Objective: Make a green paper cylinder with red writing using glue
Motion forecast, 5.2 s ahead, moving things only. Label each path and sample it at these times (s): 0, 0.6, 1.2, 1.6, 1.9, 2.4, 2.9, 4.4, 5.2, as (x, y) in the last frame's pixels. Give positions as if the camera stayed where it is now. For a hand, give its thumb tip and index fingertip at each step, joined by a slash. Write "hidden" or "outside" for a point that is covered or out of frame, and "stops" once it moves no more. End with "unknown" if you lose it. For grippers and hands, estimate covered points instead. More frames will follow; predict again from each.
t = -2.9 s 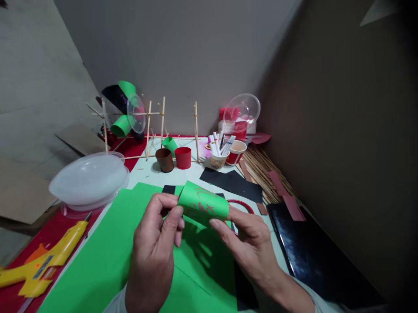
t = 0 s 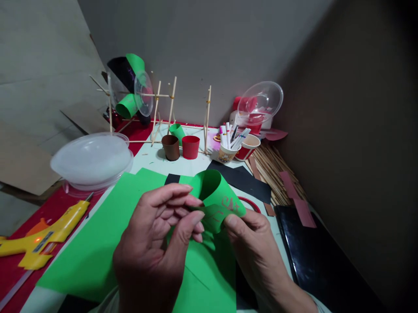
green paper roll with red writing: (221, 200) (218, 201) (214, 199) (214, 199) (217, 199) (217, 198) (215, 201) (223, 226) (206, 287)
left hand: (199, 206)/(189, 190) (196, 204)/(204, 196) (185, 203)/(194, 214) (185, 204)/(191, 217) (190, 201)/(199, 220) (190, 201)/(197, 196) (187, 202)/(193, 203) (209, 213)/(208, 217) (210, 249)/(206, 253)
right hand: (223, 216)/(212, 207) (218, 223)/(218, 243) (213, 222)/(219, 248) (214, 219)/(209, 225) (218, 213)/(212, 214) (218, 214)/(212, 221) (216, 215)/(213, 229) (244, 202)/(241, 194) (213, 273)/(205, 269)

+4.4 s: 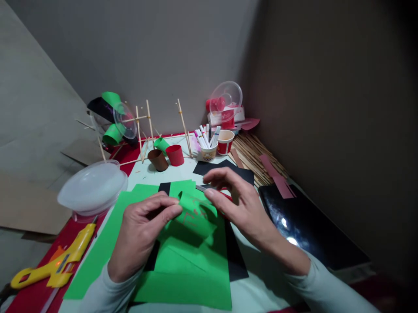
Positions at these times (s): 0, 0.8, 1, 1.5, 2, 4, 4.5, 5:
green paper roll with red writing: (195, 213) (186, 261) (178, 247) (194, 185) (184, 195) hidden (89, 197) outside
left hand: (183, 205)/(183, 208) (189, 234)/(183, 235) (187, 220)/(185, 220) (186, 200)/(182, 193) (190, 202)/(182, 201) unknown
right hand: (205, 189)/(204, 184) (186, 247)/(187, 249) (188, 229)/(188, 233) (209, 193)/(206, 198) (200, 202)/(197, 204) (224, 259)/(214, 262) (213, 246)/(203, 254) unknown

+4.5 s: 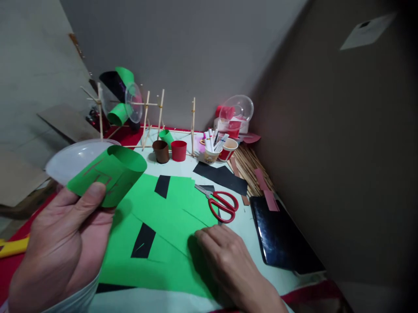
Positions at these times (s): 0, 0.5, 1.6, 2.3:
green paper roll with red writing: (108, 177) (157, 301) outside (86, 208)
yellow hot glue gun: (12, 247) (12, 247) (2, 248) (97, 243)
left hand: (110, 176)/(110, 163) outside/(156, 311) outside (79, 216)/(85, 196)

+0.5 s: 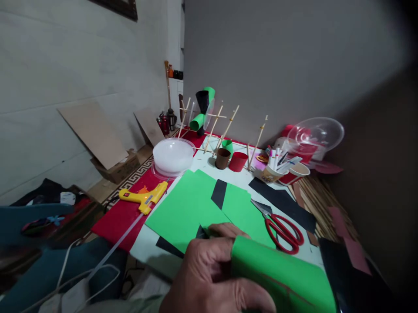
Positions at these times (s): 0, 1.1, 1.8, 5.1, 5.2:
green paper roll with red writing: (282, 278) (83, 200) (185, 187) hidden hidden
yellow hot glue gun: (149, 198) (146, 195) (214, 215) (282, 194) (296, 198)
left hand: (296, 310)/(277, 286) (80, 203)/(84, 179) (182, 191)/(184, 178) unknown

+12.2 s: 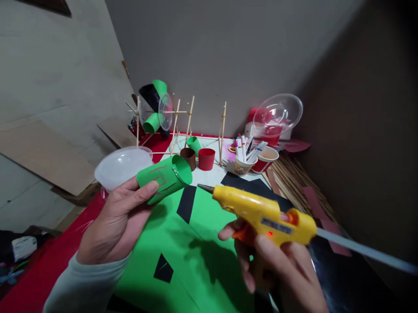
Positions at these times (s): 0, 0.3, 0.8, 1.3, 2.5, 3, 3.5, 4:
green paper roll with red writing: (165, 178) (140, 166) (144, 171) (183, 191) (202, 202) (209, 206) (209, 204) (208, 202)
yellow hot glue gun: (263, 219) (231, 212) (198, 218) (199, 227) stops
left hand: (165, 180)/(166, 168) (141, 166)/(140, 156) (146, 170)/(147, 160) (184, 198)/(182, 179) (183, 201)/(168, 198) (207, 213)/(182, 202) (199, 204)/(183, 200) (193, 202)/(184, 199)
right hand: (257, 234)/(234, 232) (235, 211)/(215, 223) (199, 208)/(182, 229) (213, 222)/(217, 204) (226, 216)/(229, 228) (226, 219)/(224, 228) (229, 224)/(224, 231) (226, 221)/(223, 226)

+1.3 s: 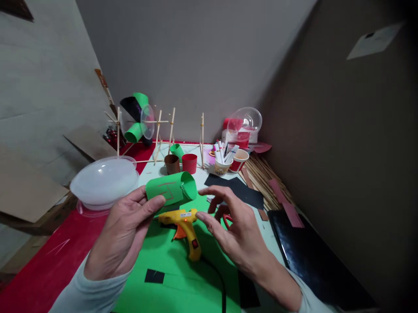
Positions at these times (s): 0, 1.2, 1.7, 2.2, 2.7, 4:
green paper roll with red writing: (171, 190) (188, 198) (194, 200) stops
left hand: (173, 194)/(170, 180) (171, 200)/(157, 200) (193, 204)/(171, 201) (186, 201)/(171, 200) (180, 200)/(172, 198) (185, 201)/(176, 201)
right hand: (198, 213)/(201, 198) (209, 207)/(212, 215) (209, 209)/(208, 217) (211, 213)/(208, 220) (209, 211)/(207, 216) (209, 212)/(206, 221)

